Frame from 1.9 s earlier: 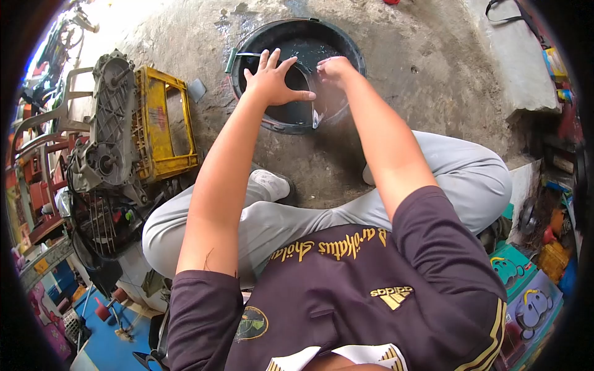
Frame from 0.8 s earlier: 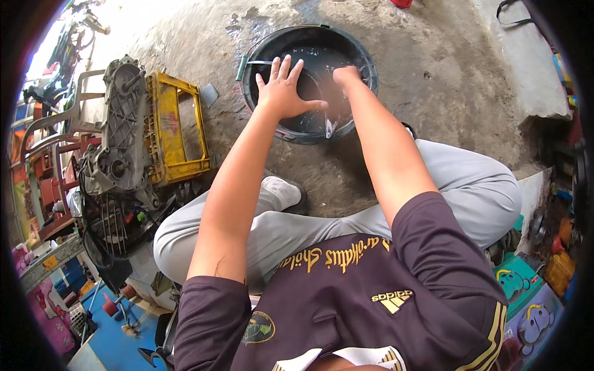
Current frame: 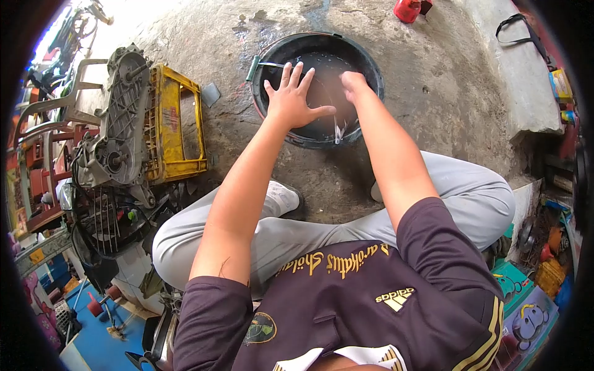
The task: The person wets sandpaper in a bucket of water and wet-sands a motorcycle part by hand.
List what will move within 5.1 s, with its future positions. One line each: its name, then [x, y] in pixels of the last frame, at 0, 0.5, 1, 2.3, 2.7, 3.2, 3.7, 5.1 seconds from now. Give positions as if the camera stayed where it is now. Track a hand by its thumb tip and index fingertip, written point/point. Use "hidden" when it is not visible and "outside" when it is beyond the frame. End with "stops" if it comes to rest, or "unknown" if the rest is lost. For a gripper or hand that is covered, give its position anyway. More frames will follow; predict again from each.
left hand: [331, 112]/[309, 70] [325, 108]/[310, 70] [328, 108]/[310, 71] [284, 89]/[272, 65] [278, 88]/[261, 66] [276, 87]/[260, 66] [278, 87]/[265, 66] [322, 95]/[315, 72]
right hand: [338, 77]/[335, 76] [335, 82]/[332, 84] [341, 66]/[338, 66] [340, 61]/[336, 64] [335, 65]/[325, 62] [274, 46]/[275, 47] [336, 68]/[328, 69] [337, 62]/[331, 63]

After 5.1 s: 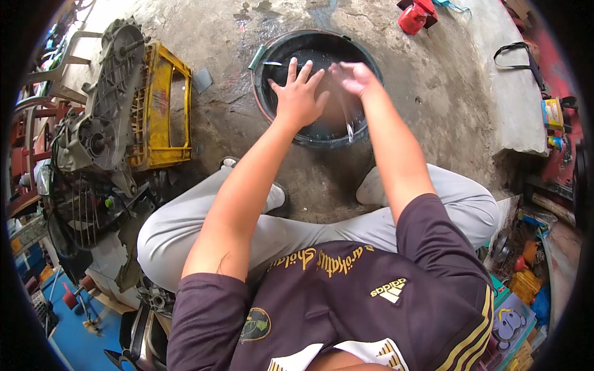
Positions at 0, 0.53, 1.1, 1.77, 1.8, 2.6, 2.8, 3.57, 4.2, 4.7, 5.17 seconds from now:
black pointed motorcycle fairing panel: [323, 94] [325, 96] [325, 96] [327, 105] [327, 105] [349, 118] [344, 100] [357, 84] [339, 80] [335, 77] [331, 80]
small piece of sandpaper: hidden hidden [366, 82] hidden hidden hidden hidden [413, 100] [416, 102] [414, 109] [385, 106]
left hand: [326, 95]/[321, 71] [327, 100]/[320, 71] [317, 95]/[324, 76] [294, 146]/[311, 121] [293, 146]/[312, 122] [299, 143]/[332, 125] [328, 104]/[342, 106] [339, 77]/[350, 78] [315, 72]/[329, 70] [299, 92]/[331, 69] [328, 107]/[339, 62]
right hand: [340, 64]/[334, 63] [350, 115]/[349, 116] [366, 83]/[367, 76] [414, 125]/[412, 117] [415, 126]/[412, 118] [418, 131]/[414, 127] [410, 128]/[406, 123] [418, 104]/[416, 100] [420, 103]/[420, 101] [416, 106]/[412, 102] [380, 103]/[377, 96]

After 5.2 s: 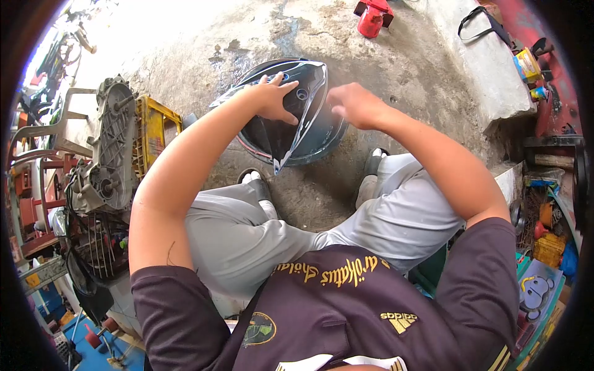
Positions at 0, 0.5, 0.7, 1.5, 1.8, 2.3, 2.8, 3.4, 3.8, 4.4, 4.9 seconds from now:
small piece of sandpaper: [343, 112] [324, 118] [323, 118] [319, 116] [318, 116] [316, 114] [321, 111] [318, 114] [322, 108] stops
left hand: [293, 127]/[297, 84] [281, 135]/[294, 86] [280, 135]/[294, 85] [277, 136]/[294, 84] stops
right hand: [336, 111]/[332, 105] [324, 118]/[322, 115] [320, 121]/[318, 116] [319, 119]/[318, 116] [320, 114]/[320, 113] [319, 113]/[319, 112] [320, 109]/[324, 107] [318, 114]/[321, 113] [318, 108]/[321, 107] stops

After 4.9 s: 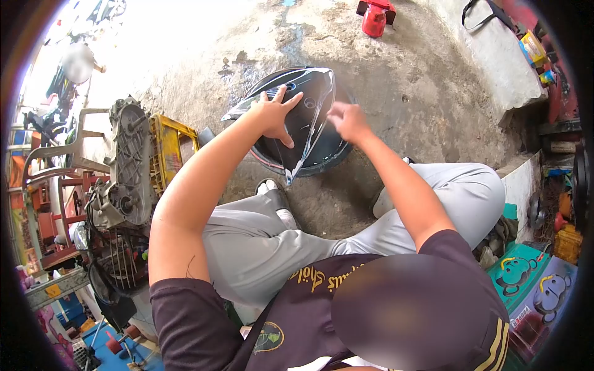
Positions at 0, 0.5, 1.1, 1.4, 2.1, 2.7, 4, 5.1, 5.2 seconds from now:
black pointed motorcycle fairing panel: [299, 110] [297, 111] [291, 114] [289, 116] [288, 115] hidden hidden hidden [288, 116]
small piece of sandpaper: [329, 117] [325, 123] [323, 123] [317, 122] [325, 121] stops
left hand: [287, 148]/[303, 94] [289, 148]/[290, 89] [287, 151]/[283, 94] [287, 153]/[280, 99] [287, 152]/[280, 99] unknown
right hand: [330, 116]/[331, 115] [327, 124]/[329, 121] [324, 123]/[326, 121] [318, 123]/[318, 119] [325, 122]/[326, 120] stops

